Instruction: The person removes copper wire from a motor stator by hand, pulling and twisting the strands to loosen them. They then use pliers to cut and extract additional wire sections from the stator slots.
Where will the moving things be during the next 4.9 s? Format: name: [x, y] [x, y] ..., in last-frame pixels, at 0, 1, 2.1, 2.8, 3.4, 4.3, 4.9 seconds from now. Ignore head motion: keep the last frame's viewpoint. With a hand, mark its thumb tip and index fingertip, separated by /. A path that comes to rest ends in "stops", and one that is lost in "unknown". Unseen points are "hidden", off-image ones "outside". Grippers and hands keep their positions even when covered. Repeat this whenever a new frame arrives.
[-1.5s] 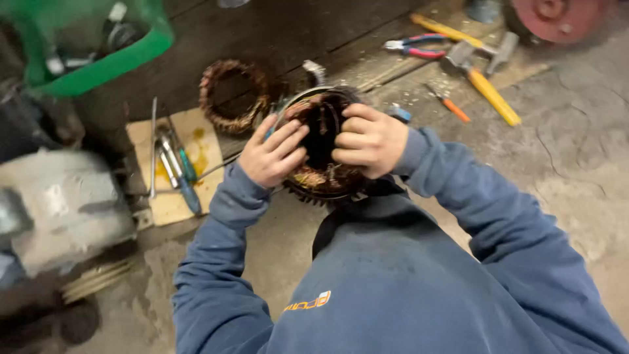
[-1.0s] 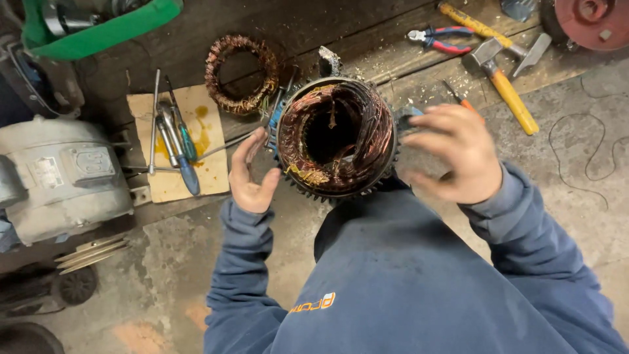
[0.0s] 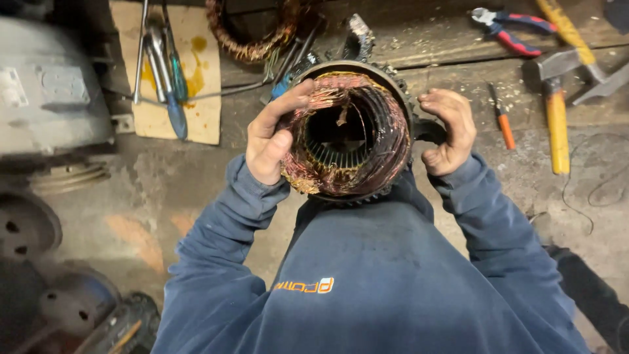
blue finned motor stator: [344, 131] [344, 131] [365, 125] [362, 135] [362, 135] [362, 135] [370, 130]
left hand: [283, 133]/[302, 97] [248, 144]/[253, 101] [313, 181]/[292, 142] [330, 213]/[322, 207] [340, 210]/[335, 202] [283, 178]/[279, 156] [318, 193]/[332, 168]
right hand: [425, 150]/[428, 103] [445, 123]/[446, 92] [449, 49]/[444, 19] [455, 184]/[449, 184] [413, 220]/[415, 209] [405, 220]/[417, 214] [351, 212]/[359, 195]

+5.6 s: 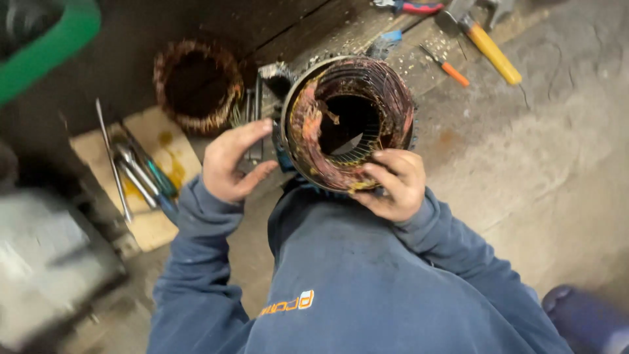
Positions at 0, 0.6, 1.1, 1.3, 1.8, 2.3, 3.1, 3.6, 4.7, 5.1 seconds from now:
copper wire bundle: [349, 175] [320, 161] [320, 161] [320, 161] [320, 161] [319, 160] [321, 149] [330, 145] [349, 121] [353, 124]
left hand: [277, 167]/[271, 131] [271, 155]/[280, 142] [268, 166]/[276, 152] [273, 173]/[281, 159] [281, 139]/[284, 109] [309, 153]/[328, 116] [323, 135]/[326, 100] [315, 132]/[357, 47] [290, 139]/[303, 112] [305, 155]/[315, 117]
right hand: [351, 194]/[361, 173] [358, 189]/[366, 191] [360, 206]/[347, 203] [426, 223]/[401, 235] [404, 219]/[408, 220] [331, 178]/[352, 154] [325, 162]/[345, 140] [328, 162]/[411, 120] [353, 199]/[373, 187] [320, 171]/[344, 157]

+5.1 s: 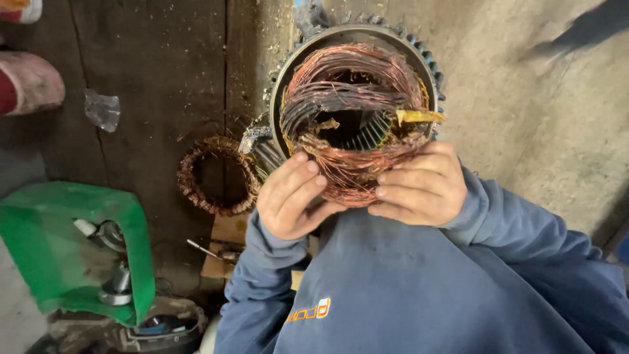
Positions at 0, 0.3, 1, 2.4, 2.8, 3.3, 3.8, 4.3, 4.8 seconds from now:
copper wire bundle: [362, 157] [359, 159] [335, 164] [331, 143] [342, 147] [340, 156] [347, 154] [358, 159] [355, 157]
left hand: [348, 199]/[325, 177] [353, 193]/[324, 179] [292, 212]/[273, 199] [301, 211]/[295, 197] [354, 198]/[324, 173] [354, 210]/[324, 185] [341, 193]/[336, 187] [374, 202]/[352, 186] [377, 204]/[350, 180]
right hand: [372, 203]/[382, 185] [382, 207]/[387, 183] [351, 231]/[313, 162] [366, 227]/[346, 161] [369, 224]/[368, 170] [364, 224]/[360, 175] [380, 217]/[345, 159] [386, 201]/[360, 162] [383, 194]/[379, 180]

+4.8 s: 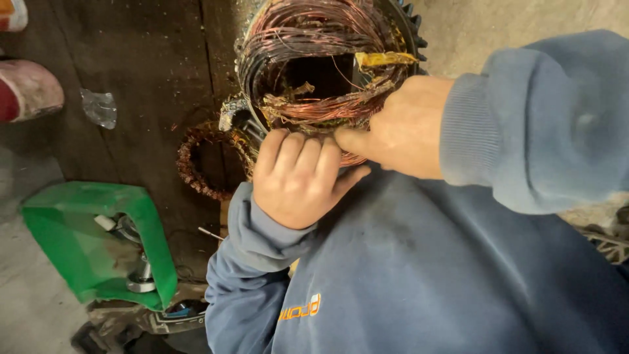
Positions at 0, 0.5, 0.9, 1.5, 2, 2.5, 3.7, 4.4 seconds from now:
copper wire bundle: [329, 106] [338, 116] [370, 120] [378, 117] [349, 106] [341, 96] [320, 106] [330, 121]
left hand: [366, 162]/[332, 137] [360, 158]/[338, 127] [347, 150]/[328, 152] [346, 154]/[326, 160] [353, 157]/[324, 153] [362, 165]/[329, 163] [361, 116]/[341, 92] [363, 122]/[327, 124]
right hand: [373, 151]/[367, 134] [400, 145]/[391, 127] [412, 94]/[378, 94] [361, 159]/[401, 100] [411, 116]/[423, 112] [378, 170]/[382, 65] [360, 113]/[293, 14] outside

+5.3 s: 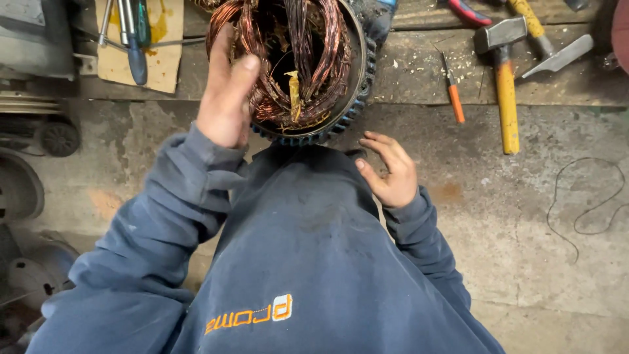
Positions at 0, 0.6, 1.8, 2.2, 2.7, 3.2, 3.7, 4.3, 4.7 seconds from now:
copper wire bundle: [258, 64] [241, 61] [294, 75] [294, 75] [267, 65] [266, 55] [260, 48] [270, 38] [270, 35]
yellow insulation scrap: [294, 95] [294, 95] [326, 116] hidden hidden hidden hidden hidden hidden
left hand: [246, 59]/[210, 9] outside [193, 97]/[180, 36] [159, 51]/[159, 29] [221, 34]/[229, 7] [233, 35]/[252, 15] [244, 21]/[262, 12] outside outside
right hand: [359, 162]/[365, 141] [371, 166]/[376, 149] [314, 134]/[326, 139] [356, 185]/[368, 186] [235, 86]/[262, 45] [216, 52]/[278, 6] [228, 15]/outside outside/[256, 41] outside/[247, 41]

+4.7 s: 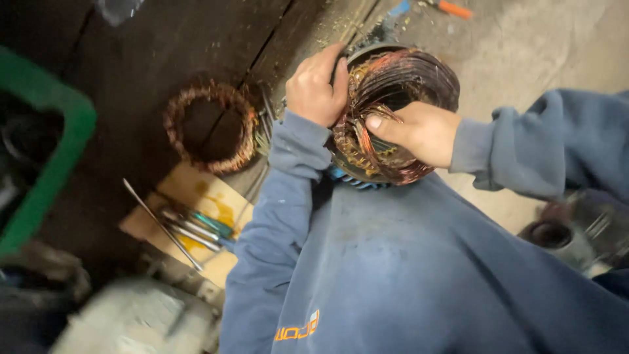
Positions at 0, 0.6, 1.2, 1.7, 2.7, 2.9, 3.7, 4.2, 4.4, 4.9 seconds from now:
copper wire bundle: [398, 128] [510, 166] [445, 97] [470, 109] [615, 124] [604, 131] [493, 161] stops
left hand: [342, 57]/[339, 41] [347, 70]/[349, 55] [349, 76]/[351, 60] [350, 75]/[352, 62] [300, 212]/[288, 196] [298, 227]/[285, 211] [281, 140]/[287, 122] [330, 117]/[335, 95] [329, 94]/[326, 66] [333, 39]/[327, 19]
right hand: [371, 124]/[381, 148] [542, 198]/[516, 196] [488, 129]/[454, 143] [522, 146]/[479, 155] outside/[603, 82] outside/[625, 92] unknown

